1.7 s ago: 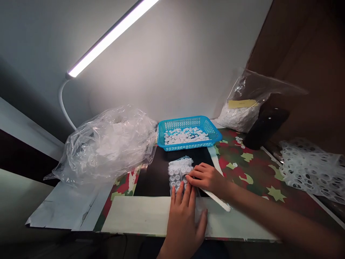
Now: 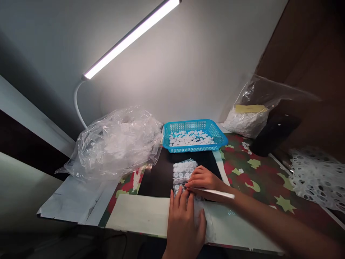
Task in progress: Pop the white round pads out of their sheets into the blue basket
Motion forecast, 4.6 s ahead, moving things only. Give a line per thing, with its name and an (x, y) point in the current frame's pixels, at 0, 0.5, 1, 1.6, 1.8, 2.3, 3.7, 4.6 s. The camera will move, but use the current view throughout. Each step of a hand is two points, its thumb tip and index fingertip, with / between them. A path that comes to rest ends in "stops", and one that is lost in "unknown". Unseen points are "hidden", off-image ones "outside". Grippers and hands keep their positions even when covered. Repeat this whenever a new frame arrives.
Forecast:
white flat stick tool: (212, 191) (210, 201) (209, 190) (208, 192) (208, 194) (208, 198) (207, 181) (209, 192)
left hand: (199, 210)/(196, 195) (198, 208)/(194, 193) (198, 207)/(193, 193) (193, 209)/(188, 195) (192, 209)/(187, 194) (193, 210)/(188, 195) (195, 212)/(189, 191) (197, 213)/(191, 194)
right hand: (189, 188)/(186, 187) (186, 183)/(184, 184) (188, 179)/(186, 181) (186, 188)/(183, 187) (187, 188)/(182, 187) (184, 186)/(181, 188) (186, 182)/(185, 182) (186, 188)/(182, 186)

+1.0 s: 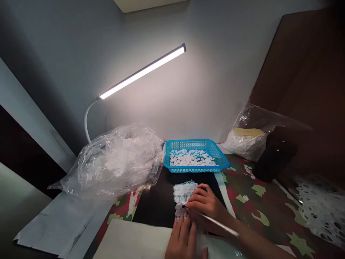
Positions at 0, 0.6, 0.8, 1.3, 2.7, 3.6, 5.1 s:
white flat stick tool: (213, 221) (212, 224) (212, 225) (212, 231) (210, 209) (213, 223) (216, 217)
sheet of white round pads: (185, 205) (185, 207) (185, 208) (185, 208) (189, 217) (189, 220) (191, 224)
left hand: (201, 243)/(195, 223) (195, 245)/(189, 226) (194, 245)/(189, 225) (195, 247)/(189, 225) (197, 250)/(190, 221) (200, 251)/(193, 224) (193, 251)/(192, 226)
right hand: (190, 205)/(187, 208) (188, 217)/(184, 215) (188, 216)/(183, 214) (185, 214)/(182, 215) (188, 209)/(187, 209) (187, 216)/(183, 214) (190, 216)/(188, 217)

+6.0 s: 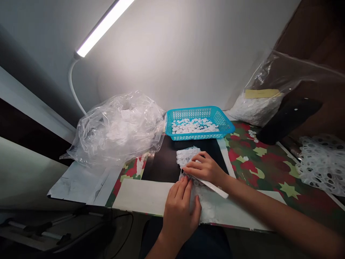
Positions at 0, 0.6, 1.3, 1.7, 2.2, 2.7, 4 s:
white flat stick tool: (210, 186) (221, 178) (217, 191) (225, 170) (231, 180) (225, 191) (239, 190)
left hand: (194, 198)/(194, 181) (194, 197)/(195, 181) (194, 197)/(196, 181) (197, 197)/(196, 179) (204, 199)/(198, 176) (205, 198)/(200, 177) (213, 200)/(204, 176)
right hand: (188, 170)/(184, 170) (197, 178)/(193, 178) (194, 171)/(190, 172) (201, 172)/(199, 173) (206, 178)/(200, 178) (202, 173)/(195, 172) (211, 179)/(205, 178)

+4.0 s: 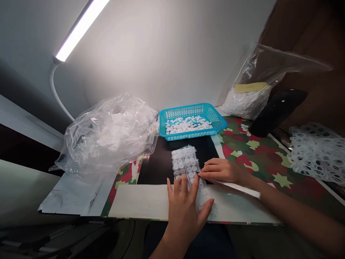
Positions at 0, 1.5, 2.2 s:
white flat stick tool: (234, 186) (227, 167) (212, 183)
left hand: (209, 198)/(199, 175) (210, 207)/(198, 178) (202, 207)/(192, 184)
right hand: (206, 177)/(200, 177) (203, 167)/(200, 167) (189, 182)/(184, 181)

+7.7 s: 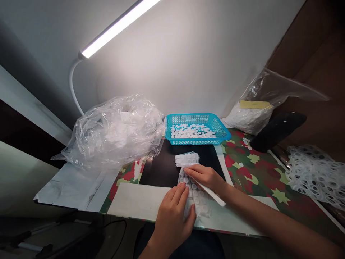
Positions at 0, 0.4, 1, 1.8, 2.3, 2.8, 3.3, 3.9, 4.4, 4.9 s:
white flat stick tool: (209, 191) (209, 183) (209, 181) (207, 183) (207, 184) (207, 184) (229, 203) (207, 202) (206, 204) (203, 203)
small white pad piece: hidden hidden hidden (176, 178) (174, 182) (175, 184) (181, 183) (184, 184) stops
left hand: (190, 206)/(191, 189) (191, 207)/(190, 187) (184, 179)/(182, 181) (174, 180)/(172, 186) (172, 185)/(174, 182) (173, 189)/(173, 191) (180, 186)/(177, 185) (179, 188)/(181, 186) (181, 181)/(181, 187) (176, 178)/(176, 184)
right hand: (191, 177)/(182, 173) (190, 179)/(186, 178) (190, 181)/(185, 180) (189, 180)/(185, 179) (189, 179)/(186, 179) (189, 181)/(186, 182) (199, 177)/(188, 171) (189, 186)/(197, 189) (190, 188)/(195, 192) (195, 192)/(198, 191)

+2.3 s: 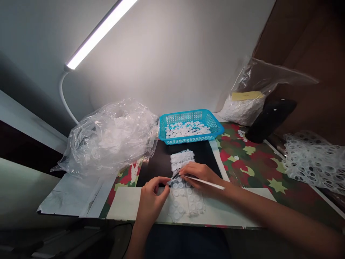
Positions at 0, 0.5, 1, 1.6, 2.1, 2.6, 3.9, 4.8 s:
white flat stick tool: (202, 181) (201, 181) (221, 198) (201, 199) (200, 201) (197, 201) (209, 193) (209, 198)
small white pad piece: (169, 182) (171, 184) (175, 183) (178, 183) (178, 182) (179, 181) (186, 188) (187, 189)
left hand: (167, 185)/(170, 182) (169, 189)/(169, 191) (175, 185)/(172, 185) (174, 188)/(176, 186) (175, 180)/(176, 186) (171, 178)/(171, 183) (181, 191)/(183, 190) (182, 193)/(187, 193)
right hand: (183, 178)/(180, 178) (183, 180)/(181, 181) (191, 175)/(181, 170) (182, 185)/(190, 187) (184, 186)/(189, 190) (190, 190)/(192, 189) (189, 189)/(197, 178) (187, 192)/(196, 181)

